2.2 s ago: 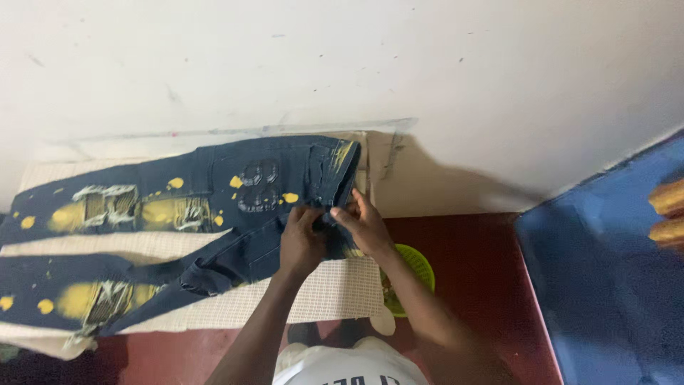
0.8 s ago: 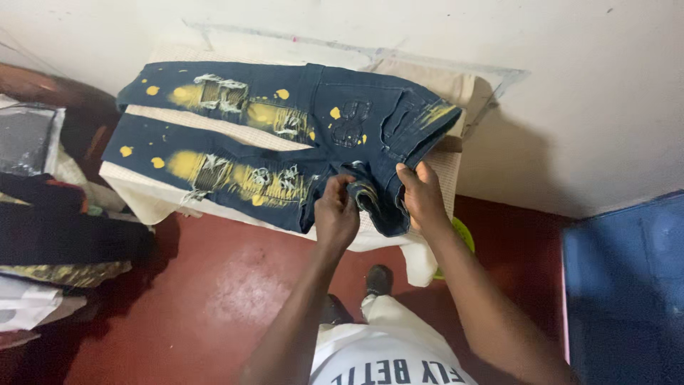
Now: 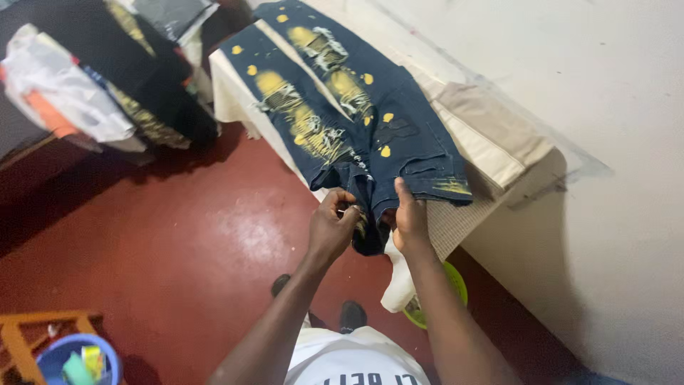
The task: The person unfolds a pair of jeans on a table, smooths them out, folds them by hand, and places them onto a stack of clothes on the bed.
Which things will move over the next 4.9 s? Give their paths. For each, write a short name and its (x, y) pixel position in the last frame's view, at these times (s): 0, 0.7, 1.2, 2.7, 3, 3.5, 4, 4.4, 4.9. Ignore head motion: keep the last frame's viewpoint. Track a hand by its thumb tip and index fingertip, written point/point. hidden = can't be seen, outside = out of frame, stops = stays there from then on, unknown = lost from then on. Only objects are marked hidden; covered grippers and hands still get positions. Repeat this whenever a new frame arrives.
dark blue jeans with yellow paint splashes: (358, 126) (299, 149) (250, 172) (152, 321) (131, 337) (138, 285) (148, 265) (160, 222) (146, 183)
left hand: (356, 206)/(352, 200) (278, 232)/(277, 226) (225, 278)/(227, 272) (98, 322)/(91, 310) (42, 342)/(25, 333) (77, 310)/(34, 306) (127, 275)/(120, 260) (141, 222)/(144, 218) (120, 178)/(121, 178)
right hand: (400, 181)/(398, 177) (308, 202)/(305, 212) (256, 243)/(255, 254) (162, 273)/(163, 286) (165, 253)/(161, 259) (150, 246)/(153, 245) (154, 218)/(153, 220) (165, 176)/(168, 182) (151, 165)/(155, 165)

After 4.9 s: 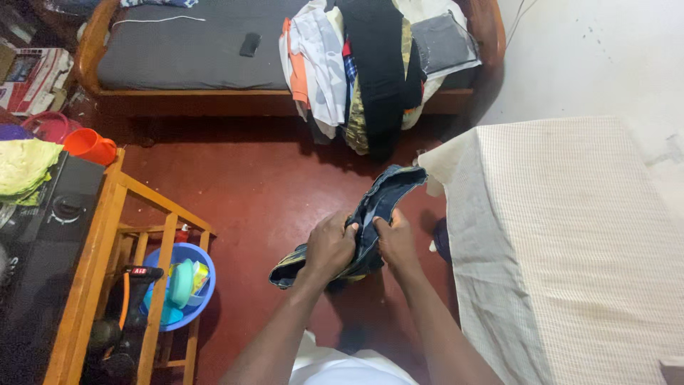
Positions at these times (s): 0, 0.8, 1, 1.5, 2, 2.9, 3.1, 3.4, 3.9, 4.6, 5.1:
dark blue jeans with yellow paint splashes: (364, 235) (305, 201) (297, 186) (299, 136) (309, 115) (298, 73) (292, 69) (288, 66) (284, 70) (298, 65) (331, 66)
left hand: (356, 225)/(352, 220) (296, 165)/(303, 165) (290, 145)/(293, 140) (286, 109)/(292, 104) (293, 75)/(302, 70) (274, 38)/(283, 30) (270, 31)/(278, 23) (267, 30)/(276, 23) (264, 29)/(273, 22) (290, 33)/(292, 21) (325, 25)/(322, 23)
right hand: (375, 218)/(377, 218) (315, 156)/(315, 165) (311, 138)/(310, 144) (299, 101)/(304, 103) (312, 77)/(320, 73) (304, 53)/(306, 37) (301, 48)/(301, 37) (296, 44)/(295, 35) (290, 42)/(289, 30) (306, 36)/(304, 27) (341, 30)/(358, 12)

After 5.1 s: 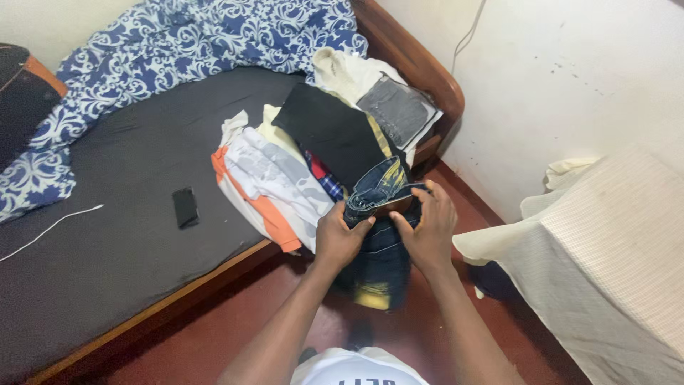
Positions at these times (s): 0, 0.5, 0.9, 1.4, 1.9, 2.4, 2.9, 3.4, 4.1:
dark blue jeans with yellow paint splashes: (381, 248) (423, 213) (453, 201) (440, 163) (372, 126) (334, 134) (326, 151) stops
left hand: (372, 220)/(358, 212) (423, 201)/(411, 194) (452, 201)/(437, 189) (421, 153)/(414, 140) (342, 99)/(335, 93) (294, 94)/(284, 92) (288, 100)/(285, 99) (330, 128)/(331, 127) (386, 172)/(387, 173)
right hand: (393, 215)/(416, 189) (413, 243)/(436, 214) (411, 219)/(444, 193) (394, 163)/(430, 142) (328, 140)/(380, 108) (310, 138)/(341, 112) (308, 145)/(321, 145) (338, 157)/(344, 160) (390, 214)/(393, 214)

